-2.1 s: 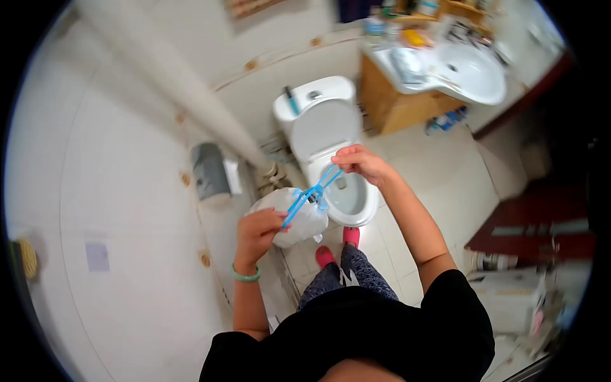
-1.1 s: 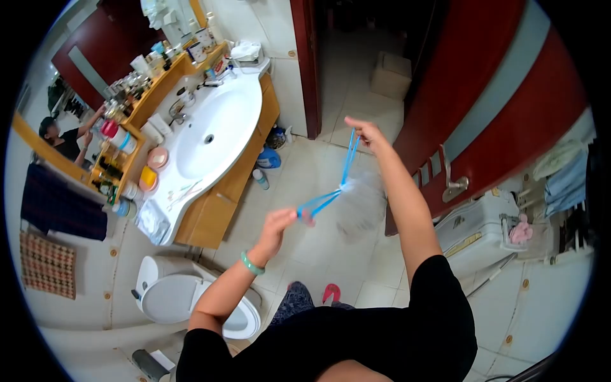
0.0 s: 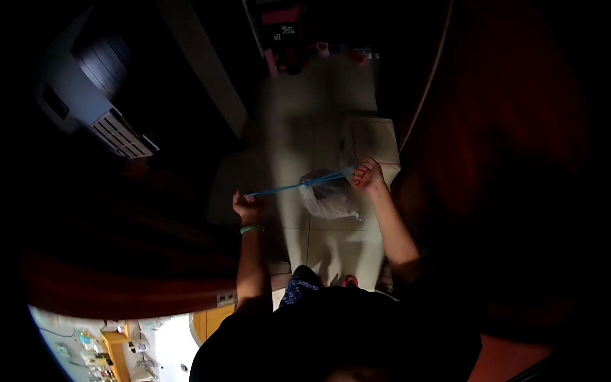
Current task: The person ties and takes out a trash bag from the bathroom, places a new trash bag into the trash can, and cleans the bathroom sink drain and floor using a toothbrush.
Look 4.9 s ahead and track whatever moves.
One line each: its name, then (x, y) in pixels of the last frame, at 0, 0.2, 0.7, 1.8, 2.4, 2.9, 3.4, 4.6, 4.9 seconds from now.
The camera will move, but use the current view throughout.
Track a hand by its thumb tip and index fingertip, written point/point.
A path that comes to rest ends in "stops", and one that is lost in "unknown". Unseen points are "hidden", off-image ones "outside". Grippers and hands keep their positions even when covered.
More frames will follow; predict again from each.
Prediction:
filled white trash bag with blue drawstring: (329, 197) (321, 126) (301, 34) outside outside (455, 6) (460, 3) (459, 21) (462, 21)
left hand: (241, 187)/(245, 194) (254, 141)/(260, 144) (322, 38)/(321, 43) (375, 9)/(377, 10) (392, 29)/(391, 30) (451, 14)/(452, 15) (461, 4)/(461, 2) (461, 14)/(461, 15) (460, 15)/(459, 16)
right hand: (366, 156)/(367, 170) (357, 113)/(356, 122) (322, 36)/(321, 37) (396, 11)/(396, 13) (444, 13)/(445, 16) (463, 21)/(463, 23) (467, 18)/(466, 19) (461, 32)/(460, 32) (465, 33)/(465, 34)

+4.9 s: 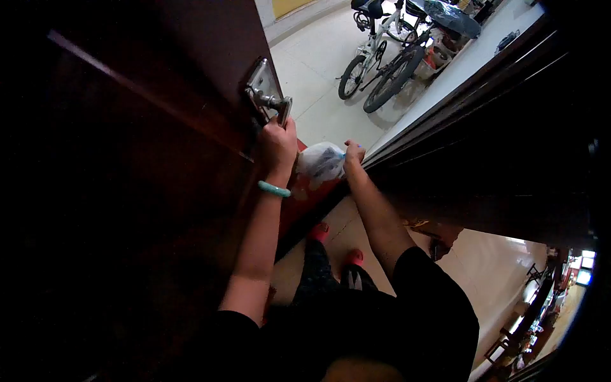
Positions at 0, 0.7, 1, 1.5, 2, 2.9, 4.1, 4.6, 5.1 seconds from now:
filled white trash bag with blue drawstring: (321, 162) (347, 137) hidden hidden hidden hidden hidden hidden hidden
dark wooden entrance door with metal handle: (162, 143) (167, 94) (219, 53) hidden hidden hidden hidden hidden hidden
left hand: (288, 115)/(284, 123) (298, 125)/(289, 130) (321, 142)/(320, 135) (403, 290)/(404, 284) outside outside outside outside outside
right hand: (345, 142)/(347, 147) (313, 228)/(313, 225) (372, 286)/(375, 283) (352, 351)/(350, 351) outside outside outside outside outside

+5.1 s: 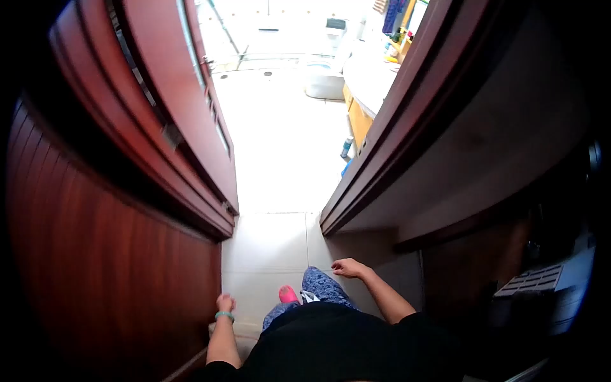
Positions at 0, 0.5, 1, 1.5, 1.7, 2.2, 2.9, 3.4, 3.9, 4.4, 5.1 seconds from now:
left hand: (231, 300)/(231, 298) (254, 160)/(256, 160) (265, 91)/(266, 92) (304, 54)/(306, 56) (302, 52)/(303, 54) (329, 74)/(328, 75) (294, 200)/(291, 201) (320, 355)/(315, 355) (374, 366)/(375, 363) outside unknown
right hand: (333, 271)/(333, 266) (297, 160)/(297, 157) (322, 92)/(323, 93) (354, 52)/(357, 55) (354, 50)/(357, 52) (348, 73)/(354, 75) (277, 222)/(275, 232) (234, 290)/(226, 292) outside outside unknown

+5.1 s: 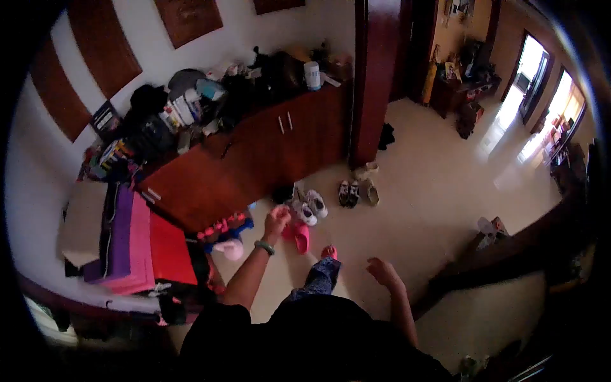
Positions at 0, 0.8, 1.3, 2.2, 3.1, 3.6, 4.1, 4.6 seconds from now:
roll of white and blue trash bags: (312, 75) (313, 73) (337, 78) (352, 99) (361, 104) (361, 95) stops
empty white trash bag with blue rim and print: hidden hidden hidden (381, 83) (406, 115) (384, 104) (367, 107) (368, 108)
left hand: (290, 214)/(289, 209) (321, 70)/(304, 63) (335, 73)/(319, 71) (331, 86)/(350, 91) (353, 91)/(356, 98) (358, 87)/(362, 94) (352, 88)/(355, 98) (357, 93)/(357, 96)
right hand: (369, 269)/(370, 264) (410, 172)/(410, 171) (353, 72)/(352, 67) (401, 63)/(400, 66) (450, 117)/(449, 119) (399, 106)/(398, 102) (360, 103)/(358, 105) (365, 106)/(364, 107)

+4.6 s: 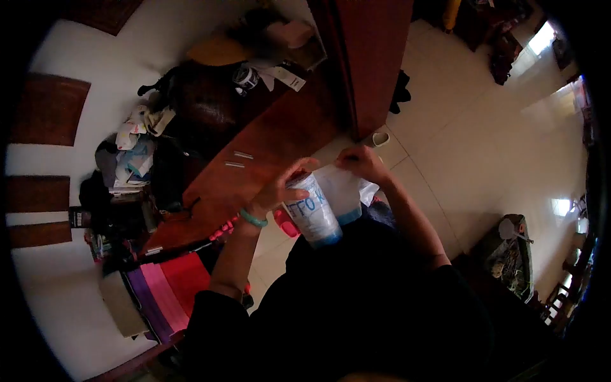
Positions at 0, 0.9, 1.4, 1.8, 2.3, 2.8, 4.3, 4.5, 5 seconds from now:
roll of white and blue trash bags: (312, 210) (302, 212) (281, 197) (242, 86) (245, 90) (260, 70) hidden hidden hidden
empty white trash bag with blue rim and print: (342, 193) (345, 189) (382, 181) (438, 164) (438, 186) (435, 189) outside outside outside
left hand: (306, 195)/(316, 169) (319, 187)/(308, 170) (296, 186)/(282, 162) (251, 83)/(234, 72) (248, 80)/(228, 65) (389, 165)/(403, 141) outside outside outside
right hand: (341, 164)/(339, 162) (324, 158)/(326, 159) (397, 157)/(400, 159) (454, 146)/(456, 145) (456, 202)/(472, 190) (453, 209)/(466, 198) outside outside outside

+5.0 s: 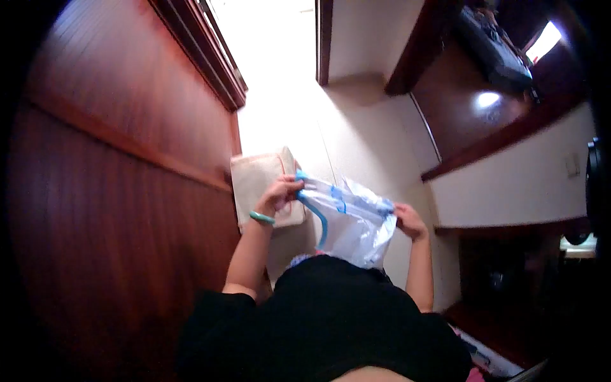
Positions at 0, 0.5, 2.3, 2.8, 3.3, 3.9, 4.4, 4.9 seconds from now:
empty white trash bag with blue rim and print: (348, 220) (306, 208) outside outside outside outside outside outside
left hand: (302, 182)/(306, 183) (226, 208)/(227, 207) outside outside outside outside outside outside
right hand: (390, 211)/(383, 207) (369, 167)/(366, 170) outside outside outside outside outside outside

